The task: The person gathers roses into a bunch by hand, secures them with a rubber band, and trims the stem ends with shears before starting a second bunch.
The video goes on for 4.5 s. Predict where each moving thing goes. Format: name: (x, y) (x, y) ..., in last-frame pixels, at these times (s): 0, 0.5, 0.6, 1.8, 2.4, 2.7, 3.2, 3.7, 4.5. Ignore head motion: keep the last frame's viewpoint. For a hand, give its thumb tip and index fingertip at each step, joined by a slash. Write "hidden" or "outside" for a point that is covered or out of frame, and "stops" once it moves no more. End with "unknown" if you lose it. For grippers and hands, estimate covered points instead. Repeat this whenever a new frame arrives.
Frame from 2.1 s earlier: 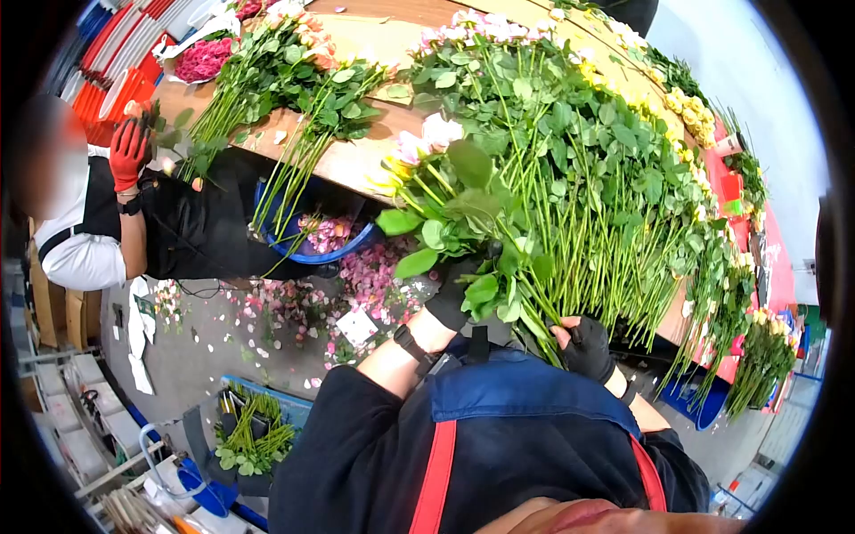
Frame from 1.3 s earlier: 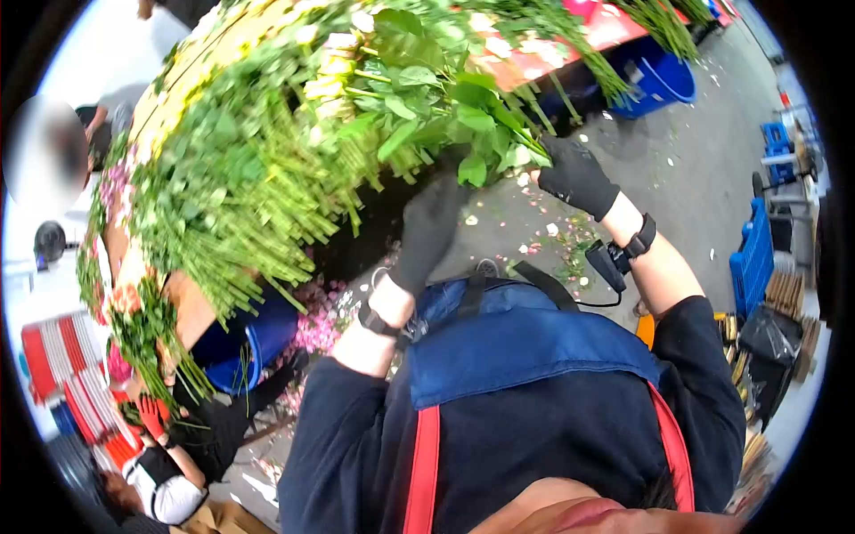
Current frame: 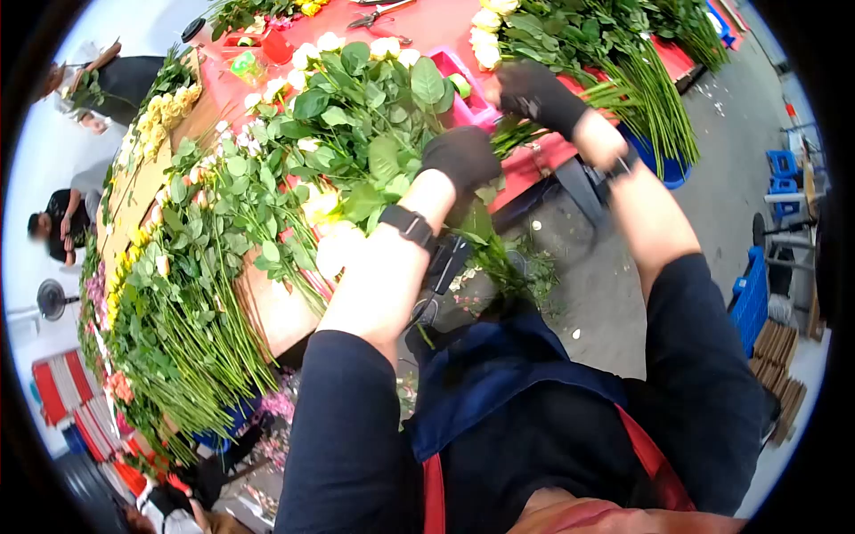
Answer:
bunch of mixed roses: (448, 174) (552, 153) (542, 151) (545, 189) (684, 14) (653, 22) (619, 21) (619, 21) hidden
bunch of mixed roses: hidden hidden hidden hidden hidden hidden hidden (384, 151) (323, 281)
left hand: (489, 165)/(480, 157) (571, 166)/(541, 160) (564, 160)/(539, 150) (559, 213)/(527, 193) (722, 111)/(736, 85) (564, 185)/(558, 166) (411, 197)/(398, 198) (387, 233)/(355, 220) (342, 286)/(350, 273)
right hand: (506, 108)/(511, 104) (532, 129)/(528, 114) (529, 145)/(515, 136) (575, 201)/(563, 210) (720, 116)/(723, 101) (684, 93)/(679, 90) (527, 162)/(516, 153) (433, 155)/(443, 147) (393, 270)/(403, 257)

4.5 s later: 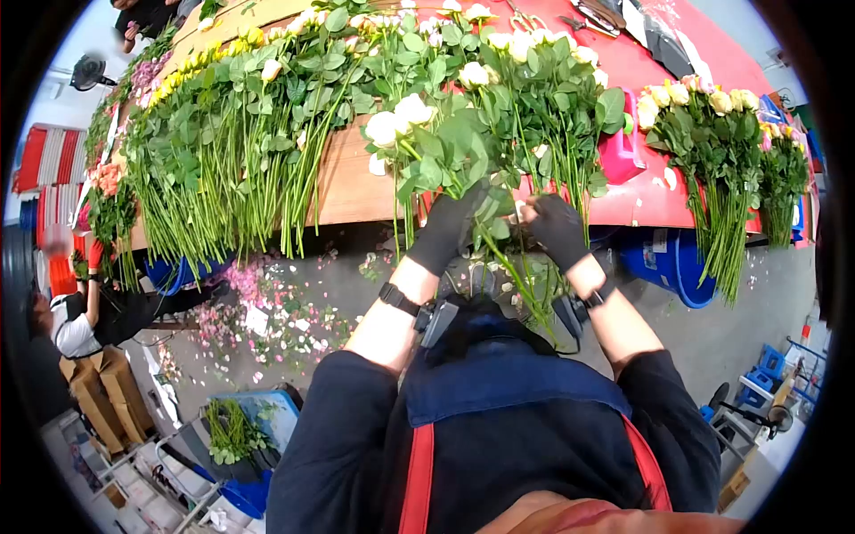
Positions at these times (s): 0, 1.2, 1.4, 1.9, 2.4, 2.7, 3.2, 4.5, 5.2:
bunch of mixed roses: (461, 180) (312, 218) (282, 210) (277, 200) (288, 199) (285, 203) (270, 208) (244, 225) (225, 246)
left hand: (481, 195)/(486, 191) (324, 231)/(340, 217) (289, 220)/(303, 206) (283, 211)/(301, 195) (291, 198)/(310, 193) (291, 203)/(309, 194) (281, 211)/(300, 203) (252, 227)/(272, 219) (229, 234)/(245, 233)
right hand: (525, 212)/(533, 208) (448, 132)/(453, 132) (459, 157)/(462, 161) (466, 184)/(478, 178) (442, 186)/(448, 185) (435, 197)/(440, 207) (317, 265)/(327, 261) (280, 257)/(282, 246) (297, 151)/(324, 162)

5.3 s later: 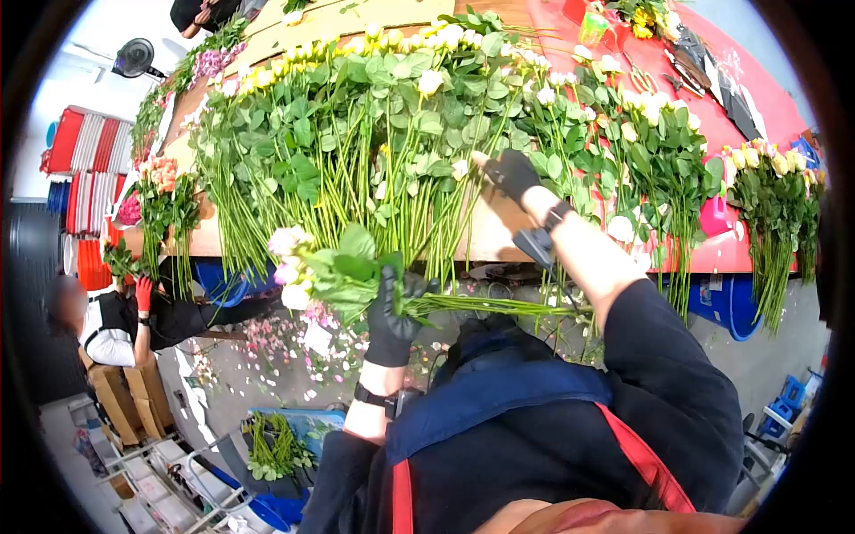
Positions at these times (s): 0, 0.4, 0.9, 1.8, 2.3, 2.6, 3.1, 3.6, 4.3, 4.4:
bunch of mixed roses: (374, 284) (327, 296) (379, 250) (213, 287) (219, 271) (223, 262) (213, 260) (209, 295) (203, 359) (208, 366)
single yellow rose: hidden hidden hidden hidden hidden hidden hidden (212, 267) (189, 304) (180, 305)
left hand: (376, 272)/(394, 274) (325, 278)/(332, 271) (404, 267)/(412, 251) (219, 283)/(226, 291) (226, 268)/(235, 273) (232, 255)/(242, 260) (219, 267)/(236, 256) (202, 288)/(217, 271) (195, 353)/(199, 342) (200, 362)/(203, 350)
right hand: (475, 160)/(497, 178) (523, 159)/(522, 163) (441, 303)/(439, 290) (293, 157)/(308, 154) (267, 171)/(286, 180) (252, 203)/(271, 196) (240, 290)/(244, 284) (227, 291)/(226, 280) (198, 307)/(198, 305) (191, 308)/(184, 304)

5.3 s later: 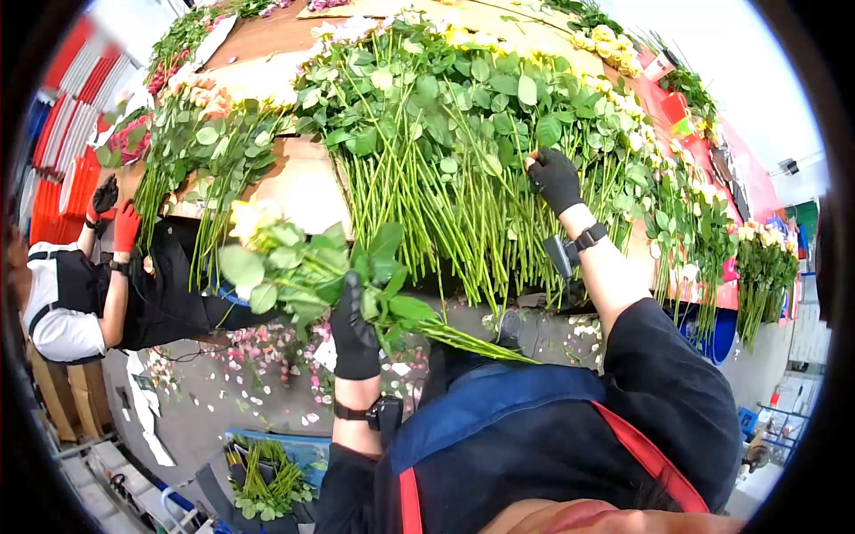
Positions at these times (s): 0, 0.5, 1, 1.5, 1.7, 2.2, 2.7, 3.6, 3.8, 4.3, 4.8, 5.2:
bunch of mixed roses: (347, 291) (377, 260) (362, 269) (330, 299) (315, 308) (322, 305) (343, 286) (458, 282) (536, 259) (691, 309) (726, 301) (730, 279)
left hand: (346, 284)/(358, 268) (396, 259)/(402, 240) (383, 280)/(394, 264) (343, 304)/(354, 285) (327, 314)/(336, 294) (332, 314)/(342, 293) (360, 290)/(372, 272) (470, 291)/(477, 273) (555, 286)/(558, 275) (700, 325)/(702, 322) (729, 327)/(728, 326) (737, 311)/(733, 313)
right hand: (527, 164)/(533, 163) (529, 224)/(533, 219) (455, 323)/(452, 316) (378, 141)/(401, 137) (398, 124)/(413, 129) (421, 125)/(442, 123) (500, 131)/(505, 125) (623, 239)/(604, 223) (644, 332)/(634, 322) (694, 377)/(697, 364) (717, 357)/(721, 345) (718, 328)/(727, 317)

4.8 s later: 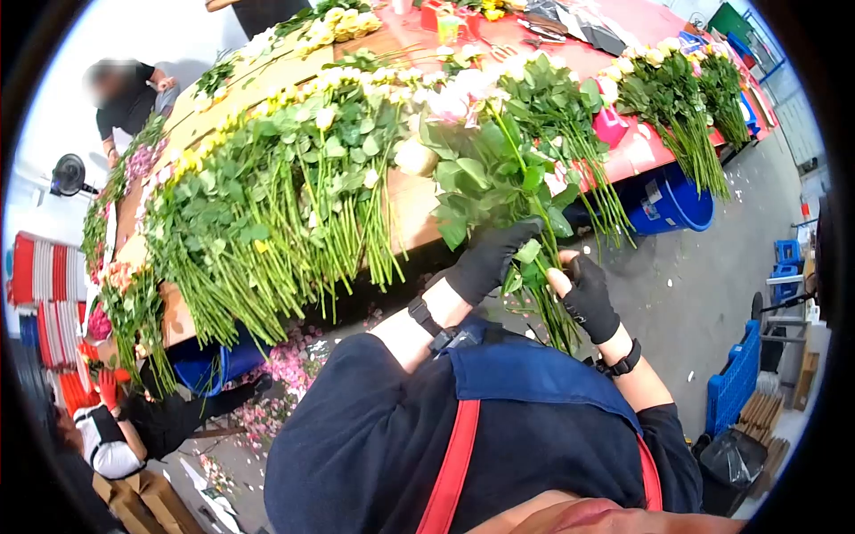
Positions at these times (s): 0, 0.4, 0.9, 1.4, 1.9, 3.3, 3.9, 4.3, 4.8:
bunch of mixed roses: (505, 194) (544, 140) (600, 117) (626, 144) (650, 134) (676, 161) (685, 168) (674, 152) (668, 159)
left hand: (530, 227)/(542, 224) (579, 182)/(586, 187) (619, 166)/(618, 147) (633, 151)/(625, 145) (657, 144)/(645, 142) (675, 168)/(669, 169) (688, 180)/(686, 172) (676, 171)/(661, 161) (695, 191)/(692, 191)
right hand: (548, 279)/(559, 254) (566, 225)/(576, 198) (630, 176)/(626, 162) (627, 122)/(626, 119) (655, 150)/(651, 148) (670, 158)/(662, 141) (675, 163)/(665, 141) (686, 176)/(680, 171) (660, 202)/(661, 184)

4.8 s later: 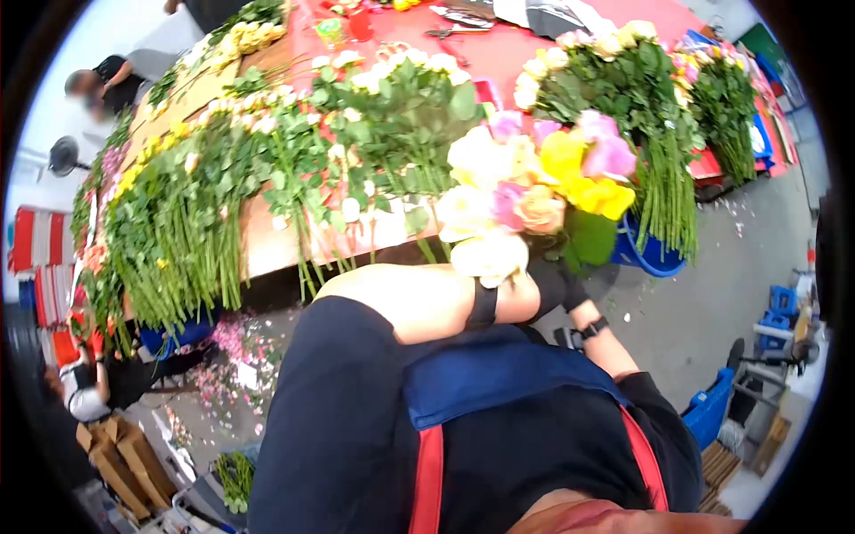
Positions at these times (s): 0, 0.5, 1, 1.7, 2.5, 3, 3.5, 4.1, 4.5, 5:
bunch of mixed roses: (541, 214) (577, 116) (548, 117) (528, 112) stops
bunch of white roses: hidden hidden hidden (424, 142) (395, 138) (246, 206) (237, 246) (235, 291) (241, 284) (233, 260)
left hand: (567, 276)/(570, 272) (529, 278)/(541, 265) (455, 246)/(451, 236) (379, 251)/(378, 243) (312, 269)/(317, 264) (243, 239)/(255, 230) (244, 261)/(247, 250) (241, 291)/(249, 279) (243, 286)/(252, 277) (239, 255)/(247, 250)
right hand: (538, 266)/(547, 239) (583, 207)/(589, 198) (553, 165)/(556, 153) (427, 171)/(438, 176) (410, 168)/(421, 169) (322, 277)/(323, 259) (291, 319)/(292, 307) (302, 210)/(311, 204) (286, 191)/(298, 186) (301, 205)/(311, 198)

